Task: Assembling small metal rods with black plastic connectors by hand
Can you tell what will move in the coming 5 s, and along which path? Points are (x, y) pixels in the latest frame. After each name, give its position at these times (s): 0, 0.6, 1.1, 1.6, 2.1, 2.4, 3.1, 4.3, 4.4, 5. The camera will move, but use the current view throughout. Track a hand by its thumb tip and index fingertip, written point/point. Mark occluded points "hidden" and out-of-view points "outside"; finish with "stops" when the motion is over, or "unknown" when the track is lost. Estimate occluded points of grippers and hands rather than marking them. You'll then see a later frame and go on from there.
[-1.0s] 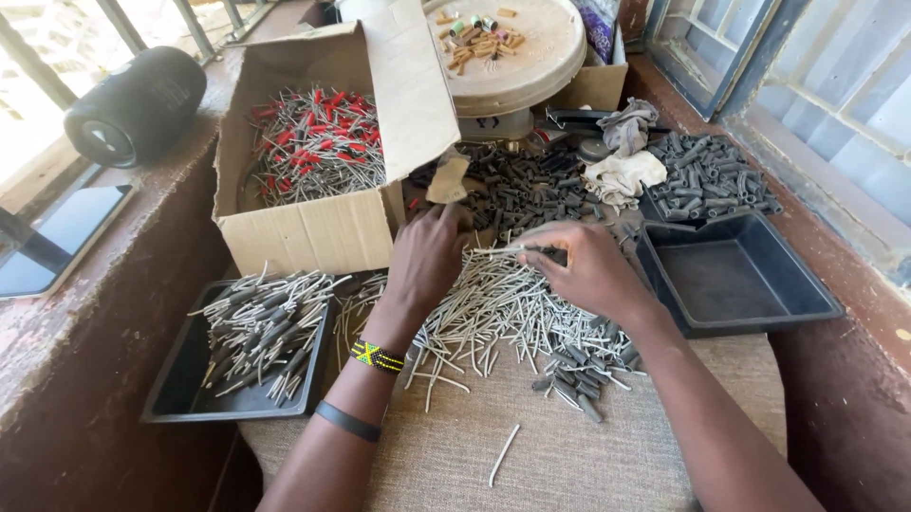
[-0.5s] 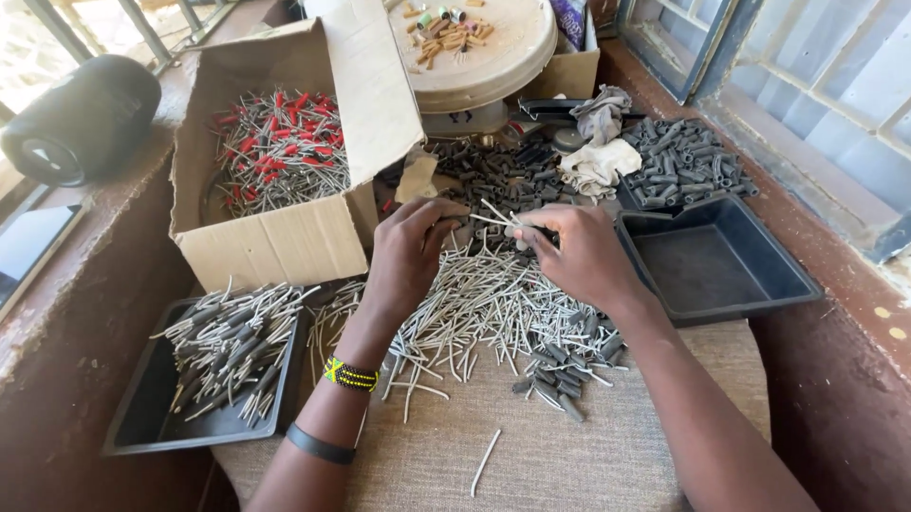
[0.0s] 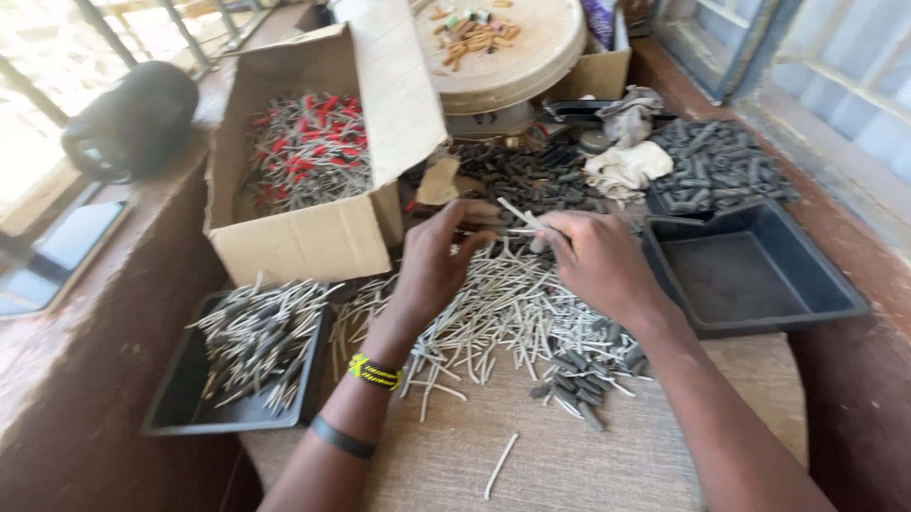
black plastic connector: (475, 228) (481, 222) (485, 224) (488, 225) (488, 231) (502, 239) (496, 227) (502, 235) (496, 233) (483, 224)
left hand: (497, 233)/(495, 207) (479, 223)/(474, 208) (485, 225)/(478, 207) (483, 226)/(476, 213) (494, 232)/(489, 222) (500, 241)/(495, 228) (496, 226)/(487, 219) (497, 239)/(489, 228) (490, 236)/(485, 225) (481, 228)/(472, 214)
right hand: (544, 224)/(534, 229) (542, 211)/(538, 208) (551, 210)/(543, 196) (548, 212)/(541, 201) (534, 218)/(519, 211) (530, 235)/(509, 212) (553, 223)/(558, 205) (535, 247)/(540, 204) (532, 260)/(528, 238) (570, 212)/(573, 204)

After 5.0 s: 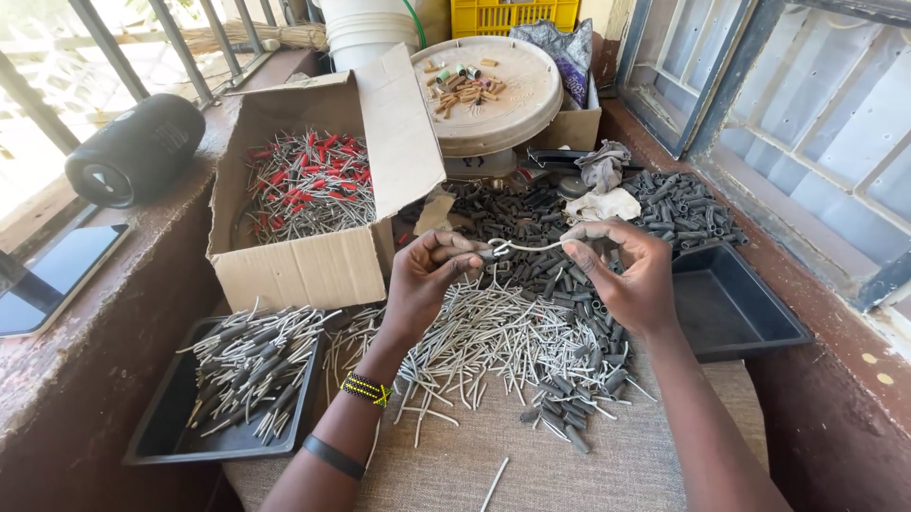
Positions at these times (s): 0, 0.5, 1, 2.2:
bunch of thin metal rods: (521, 247) (522, 255) (519, 257) (476, 237)
black plastic connector: (483, 255) (481, 254) (484, 258) (432, 240)
left hand: (481, 258)/(472, 245) (482, 254)/(472, 242) (484, 260)/(474, 250) (441, 247)/(436, 231)

